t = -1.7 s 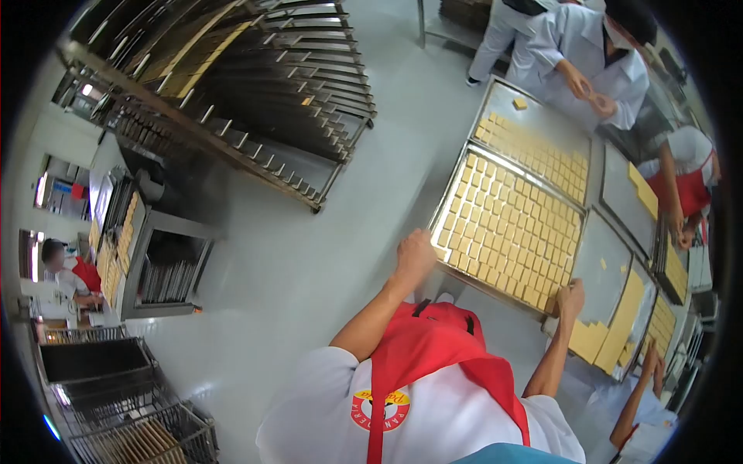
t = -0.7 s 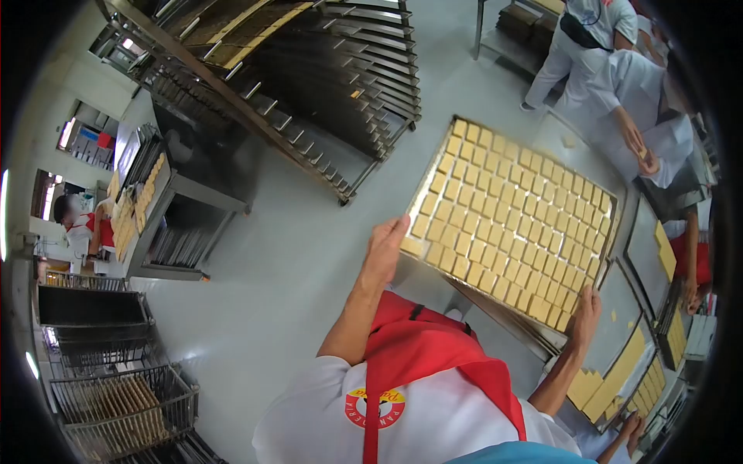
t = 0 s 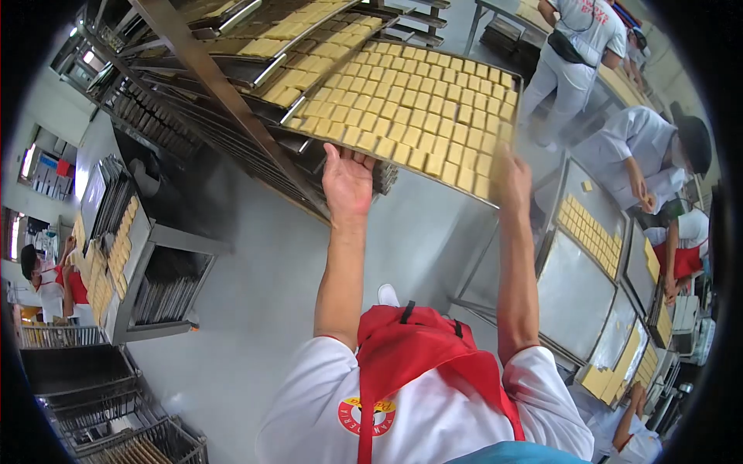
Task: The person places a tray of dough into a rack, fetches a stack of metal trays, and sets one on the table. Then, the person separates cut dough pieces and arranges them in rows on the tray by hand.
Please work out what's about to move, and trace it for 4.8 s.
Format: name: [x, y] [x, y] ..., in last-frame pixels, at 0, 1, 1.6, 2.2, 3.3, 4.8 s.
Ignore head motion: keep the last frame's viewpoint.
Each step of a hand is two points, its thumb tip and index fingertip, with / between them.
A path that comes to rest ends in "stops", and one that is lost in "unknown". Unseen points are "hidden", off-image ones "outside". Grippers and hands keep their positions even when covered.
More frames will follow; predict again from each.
metal tray filled with dough pieces: [412, 114] [325, 95] [325, 95] hidden hidden hidden
left hand: [326, 145]/[340, 127] [412, 167]/[419, 170] [481, 97]/[478, 105] [475, 61]/[473, 65] [413, 32]/[412, 36] outside
right hand: [503, 144]/[491, 153] [389, 131]/[393, 134] [525, 117]/[525, 120] [525, 85]/[524, 88] outside outside

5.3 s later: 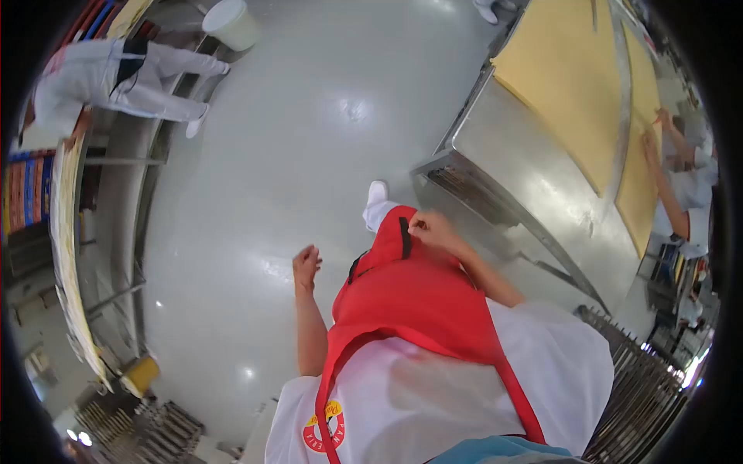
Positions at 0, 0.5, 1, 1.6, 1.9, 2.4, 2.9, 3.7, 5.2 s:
stack of empty metal trays: hidden [464, 136] [464, 136] [464, 136] hidden hidden hidden hidden [427, 0]
left hand: [316, 247]/[313, 245] [285, 239]/[285, 241] [236, 82]/[237, 87] [341, 30]/[334, 36] [423, 26]/[418, 25] [478, 52]/[484, 49] [465, 38]/[470, 35] [462, 34]/[466, 31] outside
right hand: [409, 227]/[409, 226] [372, 131]/[375, 130] [380, 157]/[385, 164] [387, 144]/[385, 149] [414, 123]/[411, 128] [449, 113]/[447, 118] [437, 115]/[434, 120] [419, 110]/[419, 114] [415, 19]/[409, 47]

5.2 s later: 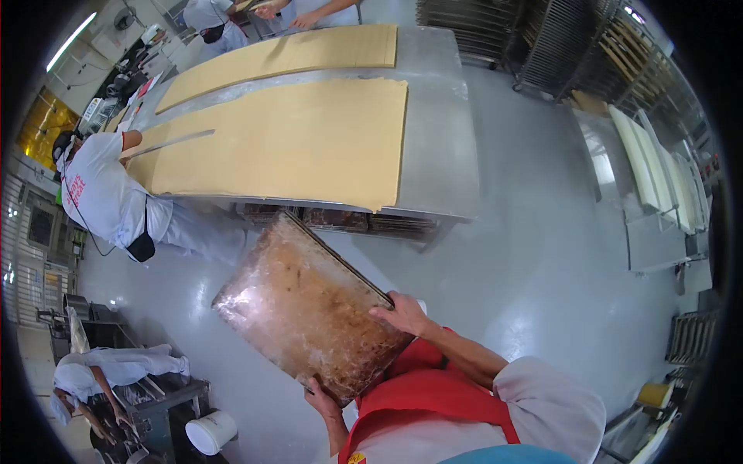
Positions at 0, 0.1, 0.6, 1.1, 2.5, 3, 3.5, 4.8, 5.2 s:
stack of empty metal trays: [313, 307] [307, 305] [463, 199] [518, 108] [513, 55] [506, 52] [515, 41] [569, 14] outside
left hand: [313, 375]/[312, 372] [302, 377]/[305, 370] [407, 312]/[397, 285] [492, 158]/[476, 144] [512, 56]/[492, 60] [502, 72]/[485, 73] [522, 51]/[501, 60] outside outside
right hand: [372, 309]/[390, 302] [375, 317]/[390, 300] [533, 240]/[532, 219] [584, 161]/[579, 154] [566, 67]/[561, 75] [557, 75]/[546, 73] [560, 65]/[550, 65] [615, 33]/[610, 41] outside/[558, 2]

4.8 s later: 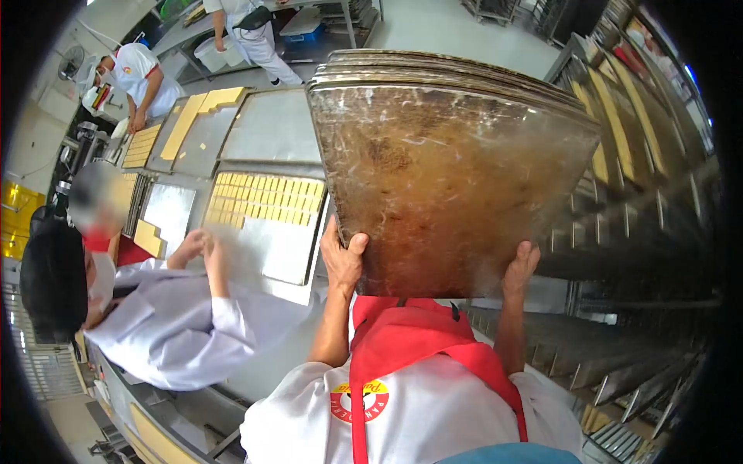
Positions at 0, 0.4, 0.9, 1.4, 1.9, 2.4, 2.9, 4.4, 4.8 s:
stack of empty metal trays: [447, 174] [374, 85] [279, 60] [268, 82] [285, 96] [305, 106] [293, 122] stops
left hand: [405, 212]/[383, 194] [308, 111]/[301, 116] [276, 77]/[261, 97] [283, 94]/[261, 121] [274, 100]/[254, 117] [270, 131]/[264, 125] [262, 156]/[245, 136] [322, 98]/[332, 114] [326, 109]/[340, 124]
right hand: [543, 229]/[536, 223] [461, 111]/[461, 115] [347, 22]/[338, 33] [331, 33]/[315, 42] [310, 27]/[295, 39] [297, 53]/[286, 61] [294, 74]/[281, 71] [238, 91]/[238, 95] [239, 86]/[239, 92]

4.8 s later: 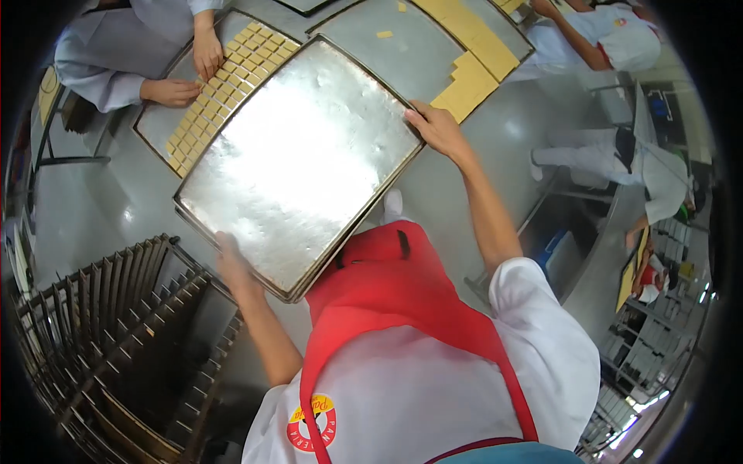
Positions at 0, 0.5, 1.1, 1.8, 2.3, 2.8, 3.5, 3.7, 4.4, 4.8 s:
small yellow dough piece: hidden hidden hidden hidden hidden hidden [201, 209] [193, 210] [184, 199] [183, 199]
small yellow dough piece: hidden hidden hidden hidden hidden [264, 183] [218, 173] [217, 181] [192, 187] [190, 184]
small stack of cut dough pieces: hidden [449, 111] [448, 115] [428, 67] [313, 152] [295, 214] stops
left hand: [224, 232]/[231, 233] [309, 197]/[261, 205] [341, 195]/[298, 203] [354, 156]/[322, 152] [303, 194]/[278, 186] [245, 201]/[245, 191] [211, 215]/[202, 211] [205, 214]/[199, 212] [194, 205]/[189, 201] [195, 207]/[180, 195]
right hand: [411, 109]/[415, 108] [461, 124]/[434, 98] [457, 120]/[438, 105] [427, 73]/[418, 62] [309, 158]/[296, 145] [269, 186]/[256, 175] [227, 187]/[215, 173] [227, 184]/[214, 176] [200, 188]/[193, 181] [205, 184]/[202, 177]

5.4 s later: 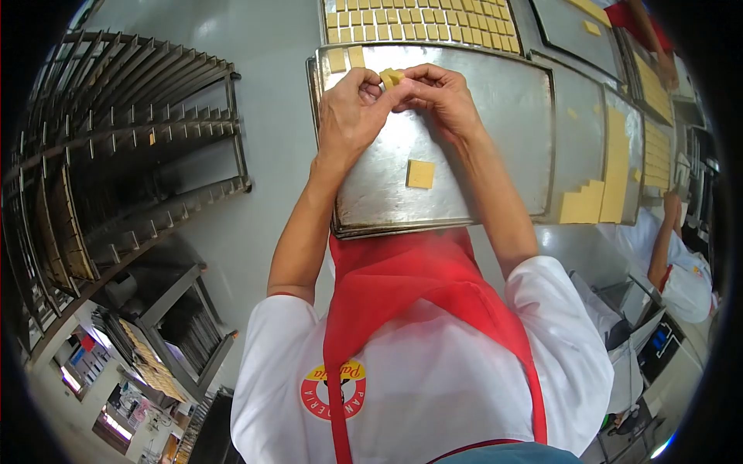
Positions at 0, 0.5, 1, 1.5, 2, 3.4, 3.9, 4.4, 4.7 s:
small yellow dough piece: [387, 79] [382, 72] [378, 66] [376, 57] stops
small yellow dough piece: [396, 77] [384, 61] [401, 66] [395, 57] stops
small stack of cut dough pieces: [420, 174] [420, 174] [420, 174] [420, 174] [423, 167] hidden hidden [445, 85] [453, 77]
left hand: [403, 94]/[377, 83] [381, 71]/[377, 61] [379, 82]/[376, 77] [377, 74]/[374, 64] [406, 159]/[388, 141] [418, 80]/[416, 73] [415, 73]/[415, 63] [463, 94]/[455, 59] [460, 89]/[443, 70]
right hand: [404, 81]/[399, 79] [393, 82]/[401, 63] [408, 78]/[405, 65] [404, 74]/[403, 61] [424, 181]/[418, 152] [438, 79]/[444, 62] [432, 70]/[438, 55] [458, 78]/[447, 85] [469, 77]/[463, 76]

